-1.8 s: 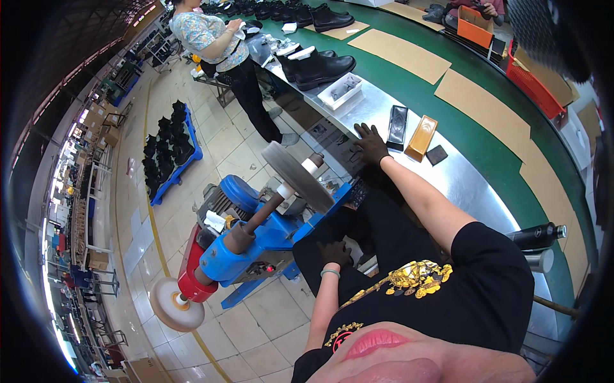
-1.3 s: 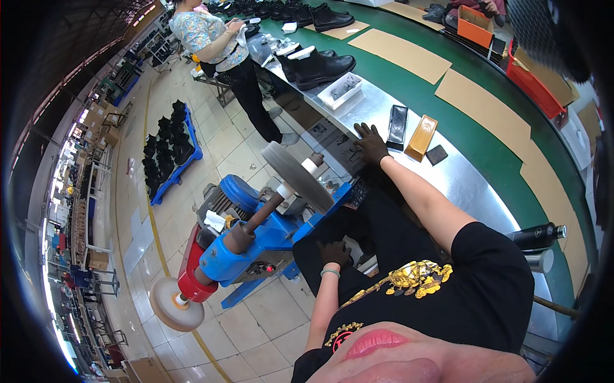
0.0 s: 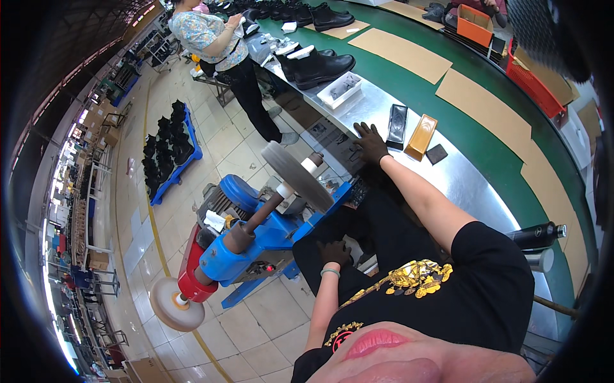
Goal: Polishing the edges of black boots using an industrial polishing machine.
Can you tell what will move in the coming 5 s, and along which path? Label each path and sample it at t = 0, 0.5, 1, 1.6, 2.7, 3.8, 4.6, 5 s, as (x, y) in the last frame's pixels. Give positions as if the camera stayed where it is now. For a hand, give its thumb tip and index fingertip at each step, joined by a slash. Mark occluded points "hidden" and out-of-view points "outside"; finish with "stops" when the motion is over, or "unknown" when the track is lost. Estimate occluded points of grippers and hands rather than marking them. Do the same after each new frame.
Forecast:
black leather Chelsea boot: hidden (246, 23) (246, 23) (246, 23) (246, 23) (304, 94) (383, 155) (387, 216)
left hand: (349, 248)/(343, 243) (349, 249)/(344, 243) (349, 249)/(344, 243) (349, 249)/(344, 244) (349, 249)/(344, 243) (348, 249)/(346, 245) (347, 245)/(344, 238) (344, 245)/(336, 228)
right hand: (361, 155)/(355, 144) (362, 153)/(355, 145) (362, 154)/(355, 145) (362, 154)/(355, 145) (362, 154)/(355, 145) (313, 78)/(306, 83) (393, 166)/(390, 124) (399, 217)/(385, 170)

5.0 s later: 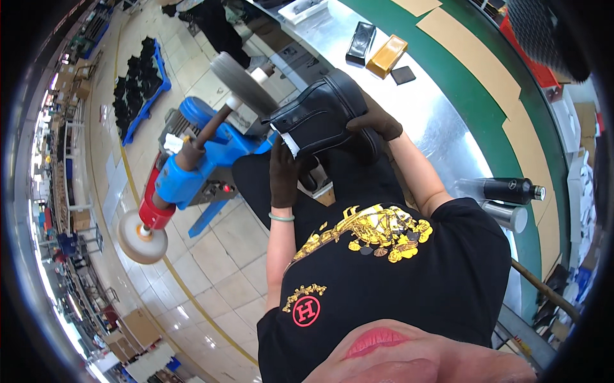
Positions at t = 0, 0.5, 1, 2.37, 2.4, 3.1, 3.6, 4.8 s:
black leather Chelsea boot: (328, 117) (336, 157) (303, 143) (304, 142) (304, 140) (298, 140) (292, 144) (300, 135)
left hand: (293, 158)/(286, 139) (286, 160)/(293, 144) (265, 140)/(272, 134) (263, 142)/(268, 132) (260, 141)/(266, 131) (275, 161)/(275, 138) (277, 173)/(277, 143) (274, 144)/(271, 133)
right hand: (350, 128)/(340, 79) (327, 117)/(314, 128) (301, 107)/(295, 116) (294, 102)/(286, 111) (295, 101)/(287, 110) (308, 120)/(295, 101) (305, 130)/(291, 105) (292, 105)/(285, 108)

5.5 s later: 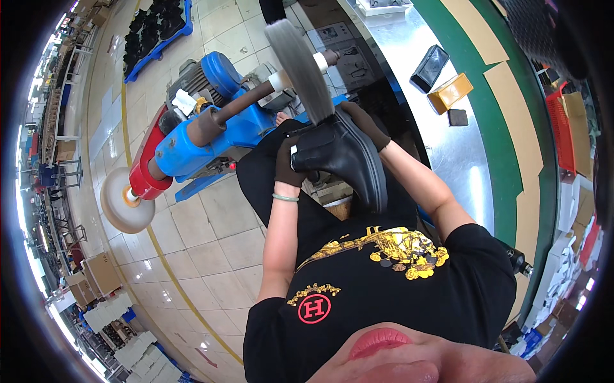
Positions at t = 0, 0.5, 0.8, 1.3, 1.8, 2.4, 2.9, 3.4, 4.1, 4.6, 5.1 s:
black leather Chelsea boot: (343, 153) (340, 155) (338, 152) (343, 152) (333, 161) (344, 164) (343, 159) (374, 132) (404, 60) (388, 96) (354, 146)
left hand: (317, 158)/(305, 136) (296, 147)/(301, 138) (293, 136)/(302, 129) (295, 140)/(304, 132) (302, 176)/(299, 142) (312, 177)/(310, 143) (312, 170)/(316, 157) (303, 146)/(304, 127) (265, 160)/(262, 155) (287, 161)/(287, 150) (315, 129)/(324, 127)
right hand: (338, 107)/(331, 109) (332, 115)/(330, 106) (332, 114)/(331, 105) (335, 108)/(328, 105) (359, 147)/(343, 108) (362, 153)/(355, 115) (369, 186)/(362, 126) (406, 182)/(404, 115) (406, 109)/(438, 66) (402, 124)/(415, 95) (369, 141)/(362, 139)

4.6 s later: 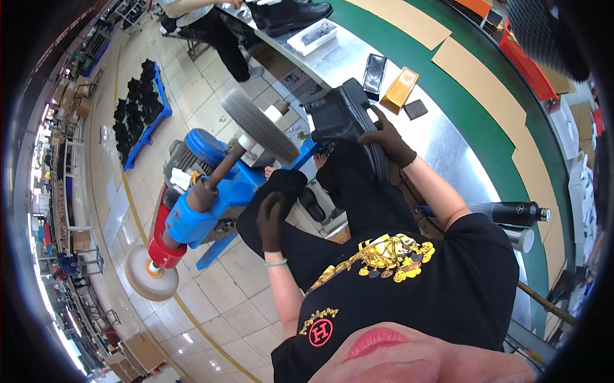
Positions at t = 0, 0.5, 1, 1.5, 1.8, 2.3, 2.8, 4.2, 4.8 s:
black leather Chelsea boot: (345, 120) (335, 175) (323, 179) (322, 182) (323, 180) (320, 179) (316, 183) (317, 183) (322, 186)
left hand: (277, 205)/(276, 196) (297, 171)/(305, 167) (270, 179)/(273, 168) (273, 177)/(268, 168) (272, 177)/(266, 167) (270, 174)/(264, 171) (266, 178)/(261, 173) (290, 199)/(286, 172) (290, 194)/(292, 175)
right hand: (364, 140)/(370, 109) (345, 165)/(339, 166) (326, 158)/(319, 153) (330, 164)/(324, 165) (323, 157)/(321, 152) (315, 156)/(307, 159) (312, 158)/(311, 153) (360, 202)/(334, 145) (354, 196)/(332, 148)

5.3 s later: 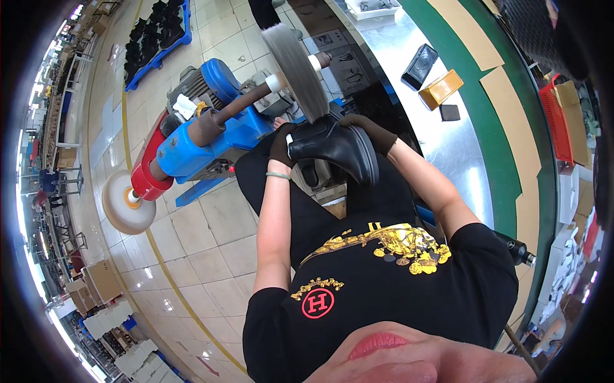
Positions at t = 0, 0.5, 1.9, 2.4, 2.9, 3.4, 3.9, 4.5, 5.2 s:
black leather Chelsea boot: (336, 146) (342, 153) (427, 56) outside outside outside outside outside hidden
left hand: (287, 124)/(288, 117) (296, 135)/(304, 131) (231, 161)/(232, 151) (249, 168)/(241, 163) (252, 168)/(244, 162) (254, 169)/(246, 163) stops
right hand: (344, 120)/(335, 126) (352, 138)/(348, 117) (413, 68)/(432, 43) outside outside outside outside outside outside

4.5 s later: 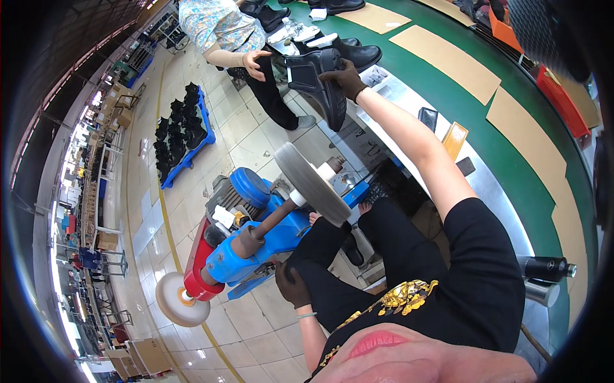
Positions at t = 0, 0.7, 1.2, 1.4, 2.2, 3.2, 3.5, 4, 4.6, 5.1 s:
black leather Chelsea boot: (319, 81) outside stops
left hand: (293, 268)/(286, 263) (294, 265)/(286, 260) (294, 267)/(286, 262) (296, 265)/(286, 260) (303, 249)/(295, 251) (300, 243)/(295, 244) (300, 243)/(295, 243) unknown
right hand: (321, 77)/(337, 61) (313, 48)/(321, 34) (376, 87)/(371, 80) (426, 92)/(425, 80) (470, 152)/(469, 143) stops

